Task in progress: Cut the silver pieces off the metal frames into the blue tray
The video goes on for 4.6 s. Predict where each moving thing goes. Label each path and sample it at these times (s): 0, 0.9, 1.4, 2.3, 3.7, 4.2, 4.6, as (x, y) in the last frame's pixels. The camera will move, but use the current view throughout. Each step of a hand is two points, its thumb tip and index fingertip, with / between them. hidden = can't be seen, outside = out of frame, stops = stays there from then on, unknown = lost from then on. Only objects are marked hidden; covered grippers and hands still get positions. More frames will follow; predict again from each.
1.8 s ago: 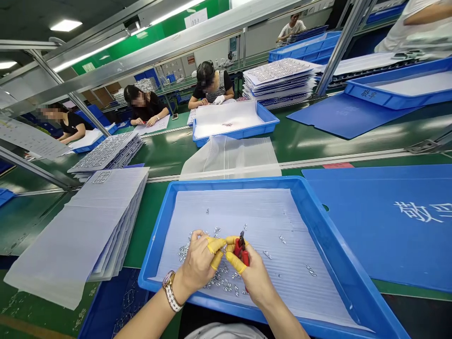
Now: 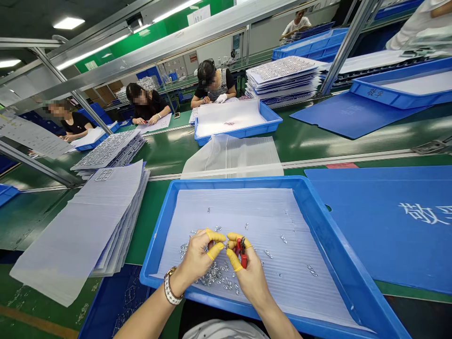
red-handled cutters: (242, 250) (244, 247) (244, 256) (246, 247) (241, 270) (239, 264) (239, 267)
left hand: (222, 243)/(226, 241) (224, 250)/(225, 234) (223, 241)/(221, 253) (228, 255)/(227, 258) (220, 249)/(217, 255) (217, 252)/(215, 259) (215, 256)/(217, 262)
right hand: (228, 248)/(229, 236) (232, 247)/(231, 237) (233, 251)/(232, 236) (231, 246)/(229, 238) (235, 265)/(229, 260) (235, 267)/(239, 272) (238, 272)/(245, 278)

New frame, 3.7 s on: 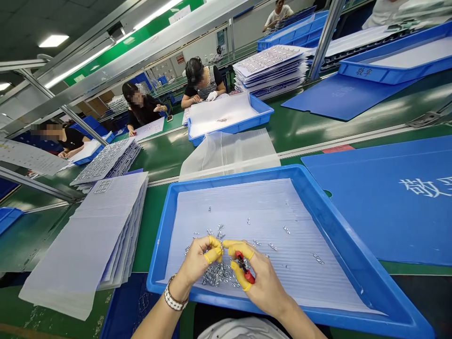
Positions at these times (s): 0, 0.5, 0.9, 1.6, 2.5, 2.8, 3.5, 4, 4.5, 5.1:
red-handled cutters: (244, 267) (243, 261) (242, 264) (241, 266) (242, 262) (241, 260) (241, 259) (240, 260) (240, 258) (243, 245)
left hand: (222, 249)/(220, 254) (219, 252)/(218, 259) (218, 256)/(220, 262) (217, 259)/(219, 263) (220, 248)/(221, 250) (220, 250)/(224, 248) (219, 248)/(224, 248) (218, 248)/(223, 248) (219, 249)/(223, 249) (227, 251)/(227, 252)
right hand: (238, 263)/(231, 258) (239, 265)/(244, 270) (243, 269)/(249, 275) (244, 270)/(249, 274) (242, 266)/(240, 267) (241, 263)/(236, 257) (243, 260)/(237, 254) (246, 261)/(237, 253) (244, 259)/(239, 255) (230, 244)/(234, 248)

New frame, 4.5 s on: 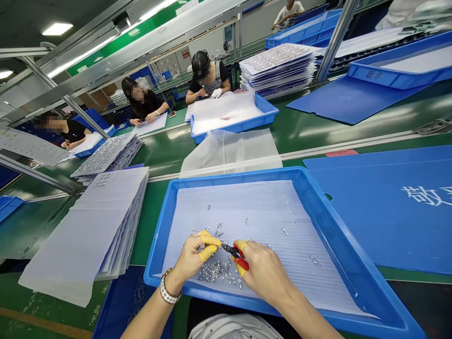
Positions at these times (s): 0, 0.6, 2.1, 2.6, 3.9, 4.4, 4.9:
red-handled cutters: (237, 256) (241, 244) (244, 257) (243, 256) (247, 251) (240, 250) (241, 252)
small silver piece: (220, 245) (226, 248) (227, 245) (226, 246) (227, 249) stops
left hand: (217, 246)/(221, 247) (225, 249)/(225, 250) (224, 247)/(227, 247) (223, 248)/(227, 247) (224, 249)/(227, 251) (229, 250)/(229, 254) (225, 256)/(228, 254)
right hand: (242, 257)/(236, 253) (228, 242)/(233, 247) (241, 261)/(241, 263) (243, 260)/(238, 258) (236, 254)/(237, 254) (228, 246)/(229, 251) (229, 253)/(237, 258)

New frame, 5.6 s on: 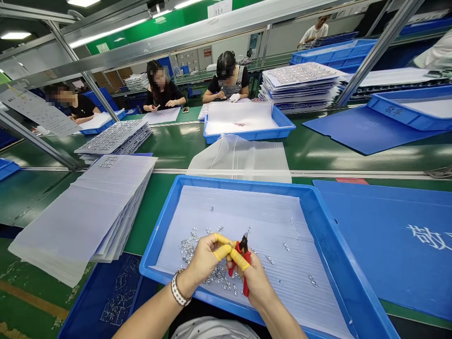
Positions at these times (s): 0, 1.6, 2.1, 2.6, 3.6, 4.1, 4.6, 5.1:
red-handled cutters: (243, 254) hidden (252, 252) (270, 245) (278, 251) (312, 276) (329, 279) (425, 310)
silver metal grid frame: (109, 161) hidden hidden (142, 159) (249, 241) (279, 258) (297, 258) (378, 269)

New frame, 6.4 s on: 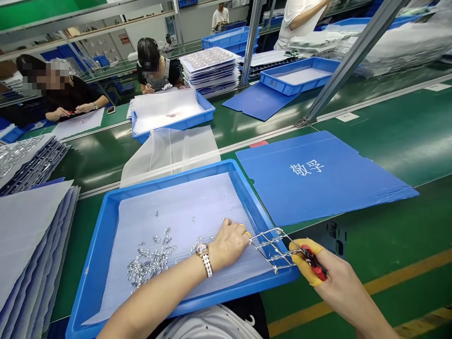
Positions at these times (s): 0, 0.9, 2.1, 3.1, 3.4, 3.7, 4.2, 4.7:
red-handled cutters: (312, 261) (236, 235) (202, 247) (191, 247) (192, 246) (197, 244) (192, 239) (198, 248)
silver metal grid frame: (274, 250) (239, 250) stops
small silver piece: hidden (175, 237) (170, 250) (176, 247) (177, 247) (176, 244) (178, 248) (174, 244)
left hand: (247, 238)/(246, 245) (175, 237)/(174, 226) (173, 250)/(174, 228) (174, 246)/(173, 243) (175, 246)/(176, 246) (174, 246)/(174, 244) (177, 247)/(178, 249) (172, 245)/(173, 243)
right hand: (295, 257)/(290, 245) (242, 240)/(238, 238) (206, 251)/(205, 251) (179, 246)/(183, 251) (182, 246)/(183, 249) (184, 246)/(186, 246) (176, 240)/(184, 245) (196, 251)/(194, 249)

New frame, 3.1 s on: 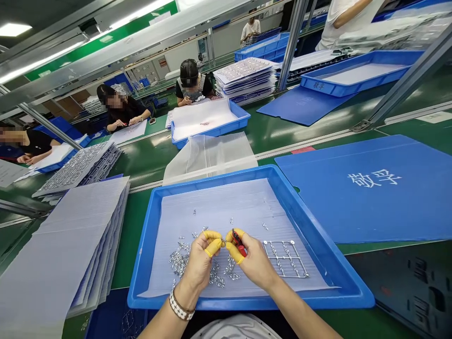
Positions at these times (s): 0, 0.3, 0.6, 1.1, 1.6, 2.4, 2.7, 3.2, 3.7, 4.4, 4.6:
red-handled cutters: (239, 245) (239, 244) (243, 243) (240, 237) (242, 248) (239, 250) (239, 249) (243, 240) (249, 231) (319, 235) (319, 237)
left hand: (223, 240)/(220, 238) (224, 240)/(222, 242) (222, 241)/(220, 240) (225, 242)/(224, 245) (220, 239)/(219, 238) (222, 241)/(221, 240) (222, 241)/(222, 241) (221, 239)/(221, 242) (221, 242)/(222, 245) (251, 223)/(255, 224) (268, 228)/(270, 228)
right hand: (227, 242)/(230, 247) (229, 242)/(230, 246) (231, 243)/(232, 244) (226, 235)/(230, 242) (241, 251)/(238, 249) (245, 253)/(238, 248) (244, 254)/(237, 248) (233, 243)/(235, 245) (238, 233)/(239, 234) (300, 229)/(298, 227) (300, 230)/(297, 228)

